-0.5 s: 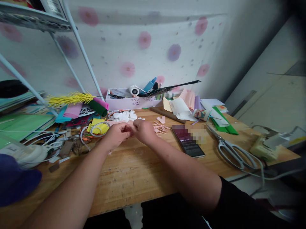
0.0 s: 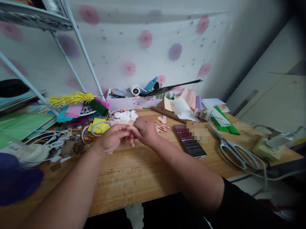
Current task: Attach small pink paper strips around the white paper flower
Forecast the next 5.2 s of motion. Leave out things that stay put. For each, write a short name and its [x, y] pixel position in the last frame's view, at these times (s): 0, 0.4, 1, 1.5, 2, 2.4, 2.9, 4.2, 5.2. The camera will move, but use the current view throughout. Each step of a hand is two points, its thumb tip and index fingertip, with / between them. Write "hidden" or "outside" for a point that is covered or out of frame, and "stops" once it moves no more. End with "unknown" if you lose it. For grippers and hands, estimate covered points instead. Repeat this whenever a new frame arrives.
thin rolled pink paper strip: [132, 132] [131, 125] stops
left hand: [131, 133]/[137, 137] [131, 128]/[133, 130] [132, 131]/[131, 134] [130, 126]/[131, 127] [129, 125]/[129, 123] [129, 124]/[128, 128] [130, 125]/[130, 128] [131, 125]/[131, 129] [134, 130]/[130, 132]
right hand: [128, 128]/[136, 132] [132, 123]/[136, 131] [131, 126]/[134, 131] [131, 123]/[132, 127] [130, 122]/[132, 127] [131, 124]/[133, 126] [131, 125]/[132, 126] [131, 124]/[130, 122] [132, 124]/[134, 127]

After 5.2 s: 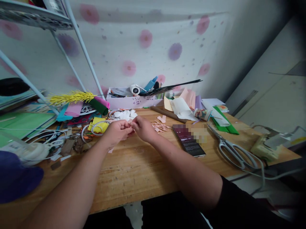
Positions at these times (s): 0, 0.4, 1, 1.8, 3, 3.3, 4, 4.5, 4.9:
thin rolled pink paper strip: [131, 125] [131, 124] [130, 126] [125, 126] [132, 127] [132, 126] stops
tiny white paper scrap: hidden hidden hidden [139, 131] [133, 127] stops
left hand: [134, 129]/[131, 131] [131, 129]/[129, 132] [132, 134]/[130, 134] [126, 125]/[126, 126] [134, 127]/[132, 129] stops
right hand: [132, 123]/[134, 126] [132, 124]/[133, 128] [128, 127]/[133, 133] [141, 131]/[141, 129] [135, 129]/[135, 127] [135, 128]/[135, 128] [134, 128]/[135, 128] [136, 127]/[136, 127] [134, 129]/[134, 126]

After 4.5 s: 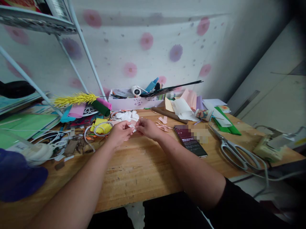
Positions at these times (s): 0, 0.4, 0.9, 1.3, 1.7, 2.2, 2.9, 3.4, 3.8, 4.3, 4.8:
thin rolled pink paper strip: [133, 127] [134, 125] [134, 126] [134, 126] [134, 126] [135, 126] [134, 127] [131, 125] [132, 124] [131, 124] [128, 122]
left hand: [136, 128]/[133, 128] [135, 127]/[132, 127] [136, 127]/[133, 130] [135, 127]/[134, 131] [134, 127]/[133, 128] [134, 127]/[134, 125] [133, 126]/[132, 127] [133, 127]/[132, 123] [135, 127]/[134, 122] [133, 127]/[134, 120] [119, 122]/[120, 120]
right hand: [137, 128]/[137, 128] [135, 130]/[135, 127] [137, 127]/[136, 127] [135, 126]/[135, 127] [136, 125]/[136, 125] [137, 126]/[136, 124] [139, 132]/[139, 132] [135, 127]/[131, 127] [134, 127]/[130, 126] [134, 126]/[131, 127] [136, 123]/[139, 128]

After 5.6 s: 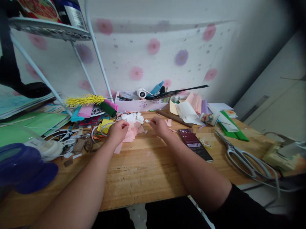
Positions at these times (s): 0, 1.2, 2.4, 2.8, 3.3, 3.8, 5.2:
thin rolled pink paper strip: [149, 122] [141, 127] [140, 127] [139, 126] [140, 131] [144, 128] [138, 125]
left hand: [127, 127]/[129, 126] [141, 128]/[140, 129] [142, 129]/[140, 131] [141, 129]/[141, 131] [139, 131]/[139, 135] [144, 138]/[148, 135] [138, 126]/[138, 126]
right hand: [151, 122]/[151, 125] [142, 124]/[142, 124] [140, 127]/[139, 124] [140, 127]/[138, 125] [143, 129]/[141, 129] [145, 125]/[141, 125] [138, 127]/[138, 125]

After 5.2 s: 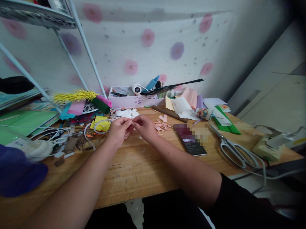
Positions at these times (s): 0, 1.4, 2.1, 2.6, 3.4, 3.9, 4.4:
thin rolled pink paper strip: [132, 122] [128, 120] [140, 118] [137, 120] [133, 123] stops
small pink paper sheet: hidden [123, 132] [123, 132] [124, 131] [135, 133] stops
left hand: [133, 122]/[132, 122] [117, 121]/[119, 119] [116, 123]/[117, 122] [121, 127]/[120, 127] [133, 125]/[133, 126] [132, 125]/[134, 126] [132, 126]/[131, 129]
right hand: [133, 123]/[132, 122] [136, 122]/[138, 126] [141, 118]/[142, 121] [138, 121]/[136, 122] [132, 126]/[135, 123] [131, 127]/[136, 126] [131, 129]/[134, 127]

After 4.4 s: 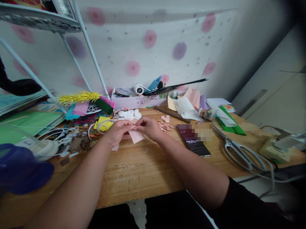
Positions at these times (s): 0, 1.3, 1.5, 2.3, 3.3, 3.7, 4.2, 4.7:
small pink paper sheet: [136, 134] [135, 131] [135, 132] [135, 130] [135, 128] [136, 127] stops
right hand: [133, 129]/[137, 127] [137, 125]/[136, 125] [136, 127]/[136, 126] [137, 124]/[135, 125] stops

